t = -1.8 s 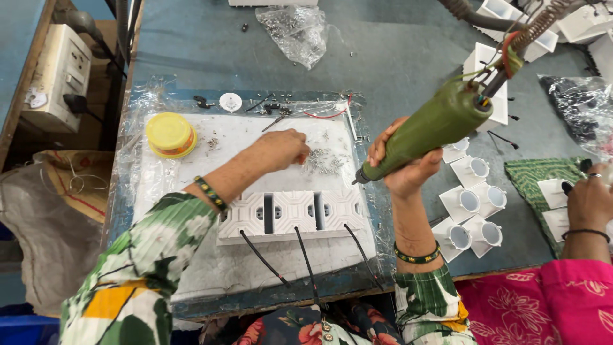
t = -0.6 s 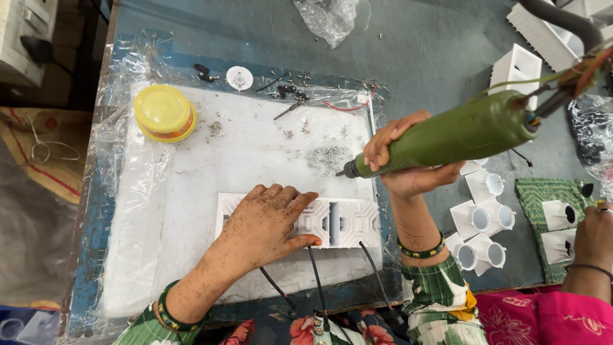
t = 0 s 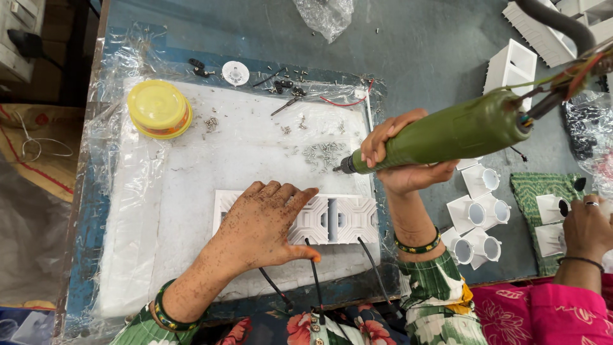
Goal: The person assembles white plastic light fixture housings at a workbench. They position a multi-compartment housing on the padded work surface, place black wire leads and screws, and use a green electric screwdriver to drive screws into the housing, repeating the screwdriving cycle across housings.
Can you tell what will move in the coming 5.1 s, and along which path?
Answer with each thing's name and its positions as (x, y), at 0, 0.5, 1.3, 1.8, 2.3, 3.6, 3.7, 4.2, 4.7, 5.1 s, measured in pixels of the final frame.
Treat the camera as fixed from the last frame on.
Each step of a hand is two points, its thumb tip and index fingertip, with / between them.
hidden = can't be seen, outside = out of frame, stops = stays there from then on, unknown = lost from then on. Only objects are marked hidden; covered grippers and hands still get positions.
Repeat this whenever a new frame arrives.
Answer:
green electric screwdriver: (441, 133) (500, 146) (503, 214) (496, 211) (483, 221) (499, 212) (497, 212) (503, 225) (488, 209) (497, 212)
left hand: (318, 262)/(311, 189) (302, 258)/(320, 189) (296, 257)/(318, 190) stops
right hand: (466, 162)/(397, 134) (527, 182)/(433, 144) (539, 264)/(430, 206) (520, 258)/(416, 201) (508, 266)/(412, 209) (522, 262)/(422, 202) (520, 262)/(420, 202) (524, 272)/(424, 213) (507, 261)/(410, 200) (523, 263)/(418, 202)

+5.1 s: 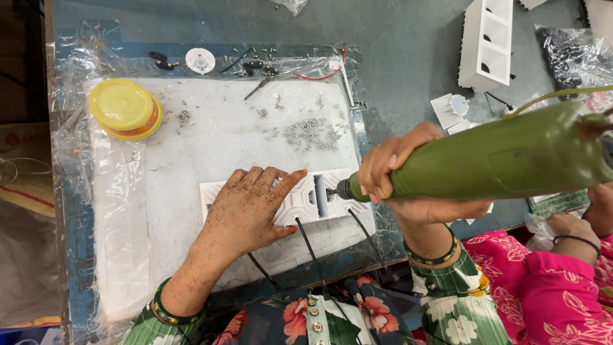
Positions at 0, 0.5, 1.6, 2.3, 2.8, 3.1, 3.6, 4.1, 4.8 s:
green electric screwdriver: (479, 159) (472, 162) (471, 167) (507, 154) (536, 152) (557, 146) (568, 144) (570, 138) (550, 133)
left hand: (292, 234)/(303, 168) (293, 234)/(304, 166) (288, 234)/(300, 169) (317, 212)/(314, 179) (322, 190)/(321, 183) (323, 183)/(323, 177) (322, 180)/(324, 175) (322, 181)/(326, 175) (328, 187)/(332, 175)
right hand: (509, 205)/(401, 162) (500, 207)/(397, 167) (491, 218)/(393, 166) (535, 209)/(416, 156) (599, 203)/(448, 151) outside/(469, 147) outside/(472, 146) outside/(470, 142) (612, 188)/(453, 142)

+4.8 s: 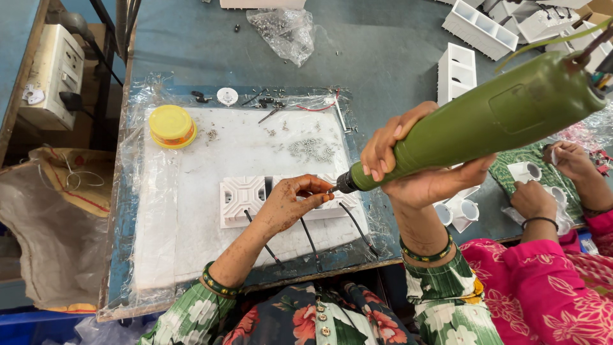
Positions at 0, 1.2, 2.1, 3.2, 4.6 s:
green electric screwdriver: (465, 125) (460, 125) (460, 129) (411, 147) (407, 148)
left hand: (326, 199)/(330, 190) (325, 199)/(330, 192) (328, 214)/(328, 187) unknown
right hand: (513, 159)/(405, 138) (500, 163)/(403, 140) (502, 167)/(405, 142) (429, 173)/(367, 152) (425, 173)/(366, 154)

